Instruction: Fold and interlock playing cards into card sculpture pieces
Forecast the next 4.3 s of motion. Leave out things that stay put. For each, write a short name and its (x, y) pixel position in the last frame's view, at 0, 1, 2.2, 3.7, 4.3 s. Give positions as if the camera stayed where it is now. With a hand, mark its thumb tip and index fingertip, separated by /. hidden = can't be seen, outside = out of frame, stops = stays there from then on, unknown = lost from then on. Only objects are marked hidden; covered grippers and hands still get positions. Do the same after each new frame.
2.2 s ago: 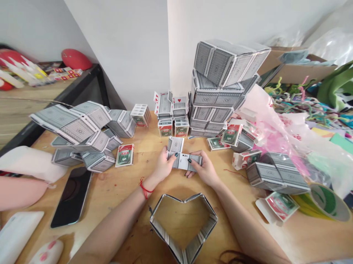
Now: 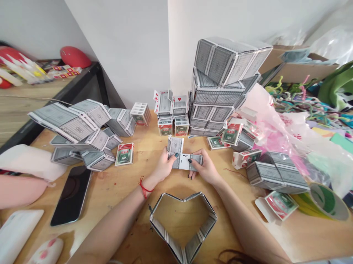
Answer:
left hand: (178, 155)/(176, 147) (177, 155)/(175, 146) (181, 163)/(178, 143) (174, 153)/(174, 147) (178, 156)/(177, 149)
right hand: (191, 160)/(195, 157) (191, 162)/(195, 154) (197, 157)/(204, 141) (191, 158)/(193, 150) (191, 157)/(193, 151)

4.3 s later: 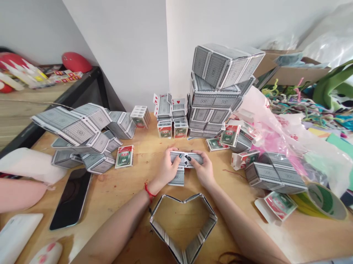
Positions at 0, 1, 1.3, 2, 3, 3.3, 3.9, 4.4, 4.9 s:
interlocked folded playing cards: (183, 164) (182, 165) (182, 160) (181, 156) (178, 159) (179, 158) (178, 158) (175, 162) (176, 164)
left hand: (178, 158)/(176, 150) (179, 158)/(179, 152) (177, 155)/(176, 147) (177, 154)/(177, 150) (176, 153)/(176, 153) (178, 154)/(178, 151) (183, 162)/(175, 148) (174, 159)/(164, 150) unknown
right hand: (190, 158)/(193, 153) (189, 160)/(190, 154) (195, 155)/(196, 147) (193, 157)/(191, 154) (180, 173)/(182, 157) (180, 172)/(185, 156) (190, 164)/(184, 161) (195, 158)/(190, 149) (189, 163)/(184, 156)

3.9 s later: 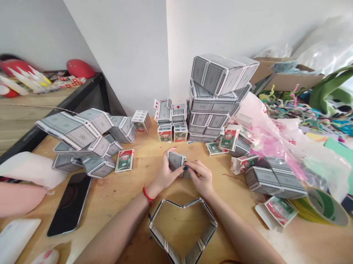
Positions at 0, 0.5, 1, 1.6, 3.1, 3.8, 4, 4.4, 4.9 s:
interlocked folded playing cards: (178, 162) (175, 166) (176, 168) (182, 174) (177, 165) (176, 158) (163, 153) stops
heart-shaped playing card ring: (183, 230) (183, 230) (183, 230) (183, 230) (181, 234) (182, 197) (186, 202) stops
red and green card box: (125, 160) (125, 160) (125, 160) (125, 160) (125, 160) (125, 160) (125, 160) (123, 154) (157, 157)
left hand: (183, 166)/(175, 152) (174, 164)/(164, 154) unknown
right hand: (189, 168)/(184, 165) (195, 162)/(190, 153) (189, 167)/(184, 160) (186, 164)/(187, 159) (189, 211)/(179, 205) (192, 176)/(188, 176) (201, 163)/(197, 169) (200, 162)/(197, 169) (203, 159)/(199, 166)

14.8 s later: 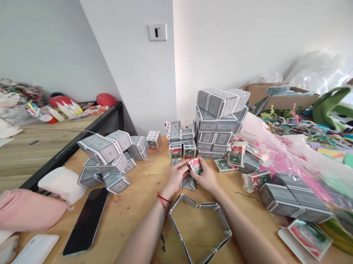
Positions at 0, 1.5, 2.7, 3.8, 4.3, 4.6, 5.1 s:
right hand: (192, 172)/(198, 156) (194, 171)/(199, 157) (192, 173)/(199, 158) (194, 173)/(201, 159) (193, 174)/(198, 161) (194, 172)/(198, 164) (194, 172)/(198, 164)

